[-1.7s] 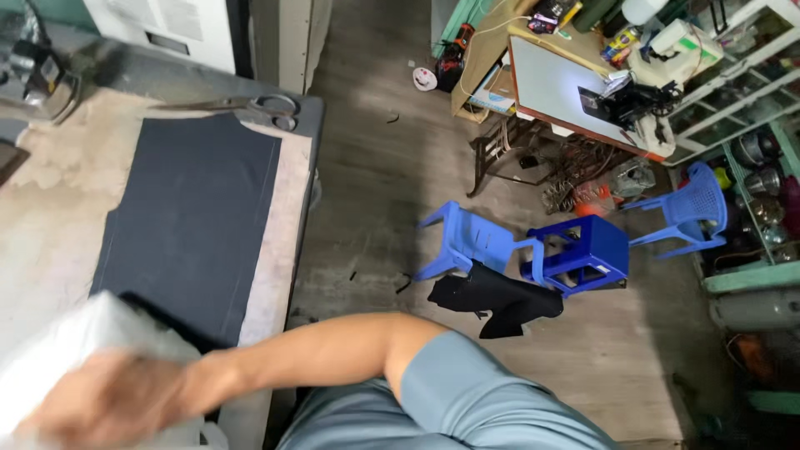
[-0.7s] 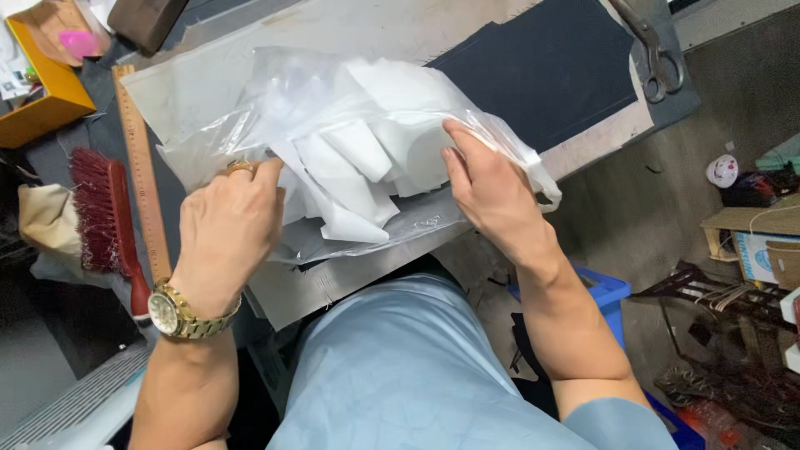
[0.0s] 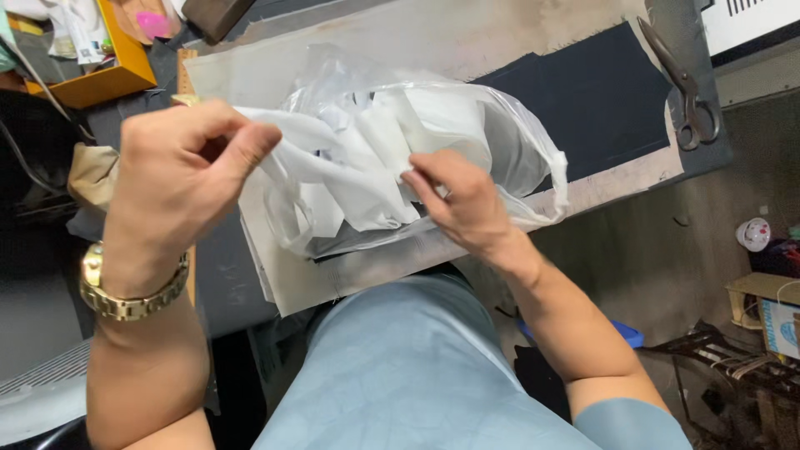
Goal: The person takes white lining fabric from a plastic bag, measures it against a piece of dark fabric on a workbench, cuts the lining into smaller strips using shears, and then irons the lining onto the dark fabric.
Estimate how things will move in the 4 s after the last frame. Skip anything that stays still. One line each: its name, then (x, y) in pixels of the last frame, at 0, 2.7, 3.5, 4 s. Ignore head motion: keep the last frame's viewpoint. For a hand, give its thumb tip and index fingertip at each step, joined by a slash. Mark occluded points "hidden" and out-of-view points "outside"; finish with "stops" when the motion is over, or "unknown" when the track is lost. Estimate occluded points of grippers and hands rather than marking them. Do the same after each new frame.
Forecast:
translucent plastic bag of lining: (400, 162) (11, 292) (117, 292) (134, 283)
long white lining strip: (375, 162) hidden (477, 132) (477, 132)
left hand: (279, 131)/(262, 154) outside (171, 275)/(174, 277) (236, 208)/(231, 216)

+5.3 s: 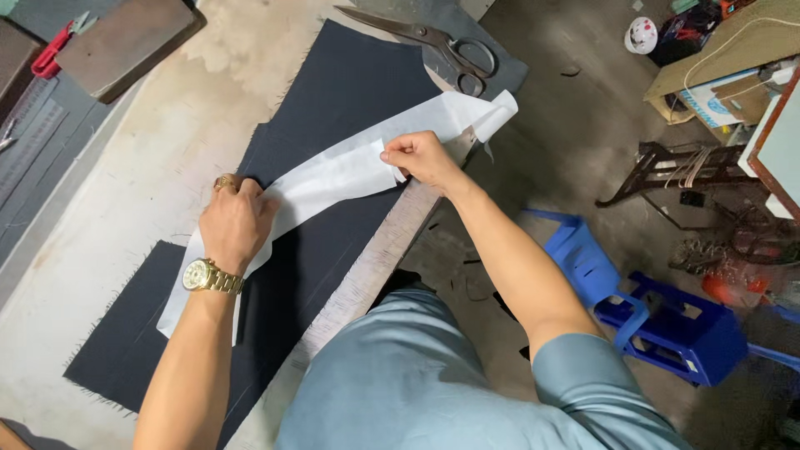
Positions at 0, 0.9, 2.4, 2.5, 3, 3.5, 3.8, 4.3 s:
long white lining strip: (331, 175) (299, 315) (351, 269) (340, 277) (207, 434) (171, 448) (179, 417) (190, 402)
left hand: (276, 204)/(259, 199) (192, 378)/(181, 374) (308, 315)/(286, 307) (299, 323)/(284, 325) outside outside outside outside
right hand: (385, 159)/(384, 154) (349, 257)/(345, 245) (437, 220)/(438, 202) (419, 234)/(415, 205) (268, 374)/(255, 363) (202, 390)/(197, 357) (281, 292)/(280, 247) (256, 317)/(249, 303)

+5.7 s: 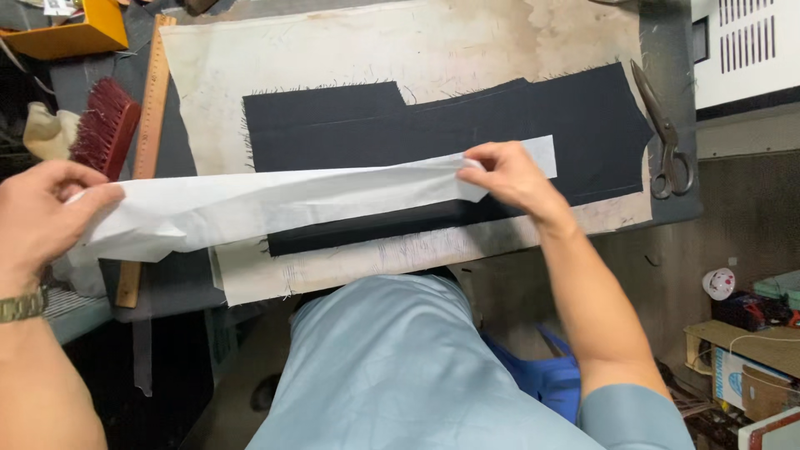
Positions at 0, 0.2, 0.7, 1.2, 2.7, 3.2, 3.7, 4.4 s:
long white lining strip: (300, 202) (323, 199) (334, 204) (339, 197) (284, 120) (281, 146) (328, 195) (345, 191)
left hand: (121, 193)/(109, 190) (200, 196)/(184, 198) (268, 228)/(255, 218) (238, 212)/(234, 210) outside unknown
right hand: (459, 173)/(461, 172) (512, 157)/(516, 168) (574, 166)/(573, 164) (563, 181)/(566, 174) (626, 82)/(633, 66) (571, 116)/(582, 119) (526, 159)/(546, 142) (542, 144)/(564, 127)

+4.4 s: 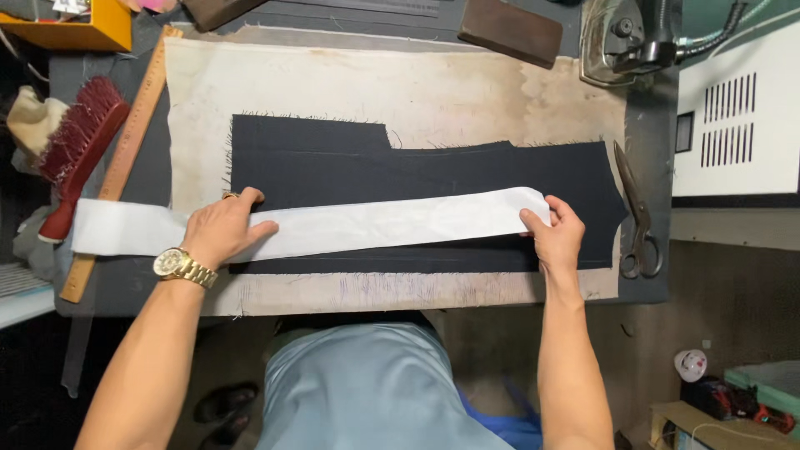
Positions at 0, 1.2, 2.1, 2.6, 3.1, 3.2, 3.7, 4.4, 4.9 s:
long white lining strip: (319, 228) (223, 280) (244, 228) (246, 238) (254, 234) (251, 236) (247, 240) (252, 236) (251, 234)
left hand: (276, 224)/(261, 204) (238, 297)/(237, 304) (231, 265)/(222, 261) (242, 281)/(224, 283) (248, 286)/(249, 303) (247, 287)/(248, 303) (243, 288)/(242, 307) (247, 289)/(248, 302) (239, 283)/(239, 293)
right hand: (522, 212)/(546, 199) (178, 223)/(167, 202) (263, 194)/(247, 190) (261, 197)/(247, 194) (270, 171)/(255, 164) (268, 149)/(255, 140) (263, 136)/(247, 113) (259, 138)/(258, 112) (263, 133)/(263, 112)

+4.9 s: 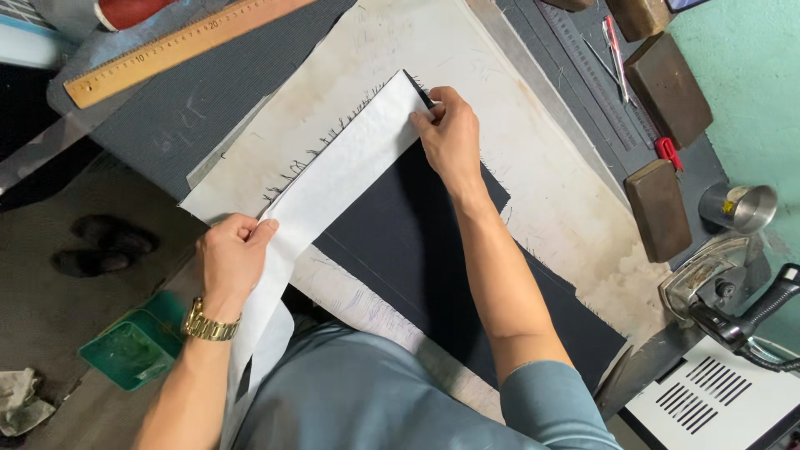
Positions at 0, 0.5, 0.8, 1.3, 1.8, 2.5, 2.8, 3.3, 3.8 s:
left hand: (270, 224)/(261, 231) (275, 221)/(265, 231) (275, 220)/(266, 229) (272, 220)/(260, 227) (270, 217)/(280, 198) (269, 216)/(285, 187) (270, 219)/(291, 188) stops

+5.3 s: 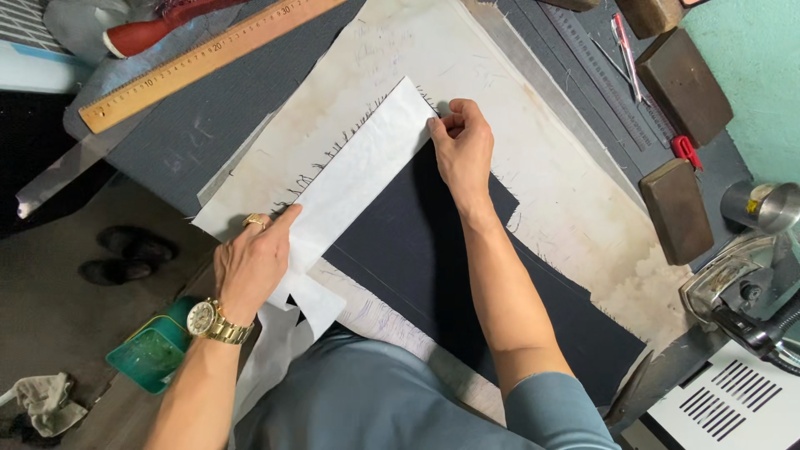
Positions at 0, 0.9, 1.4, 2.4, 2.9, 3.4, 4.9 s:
long white lining strip: (335, 198) (334, 199) (349, 190) (351, 178) (351, 189) (357, 185) (367, 174)
large metal tailor's shears: (625, 394) (625, 394) (625, 394) (634, 425) (605, 431) (514, 237) (499, 177)
left hand: (281, 233)/(299, 206) (280, 234)/(296, 211) (316, 223)/(325, 211) (323, 218)/(323, 208) stops
right hand: (435, 123)/(448, 108) (435, 122)/(446, 109) (436, 122)/(451, 107) (588, 446)/(601, 430) (578, 424)/(580, 417) (512, 273)/(515, 288) (500, 230)/(502, 216)

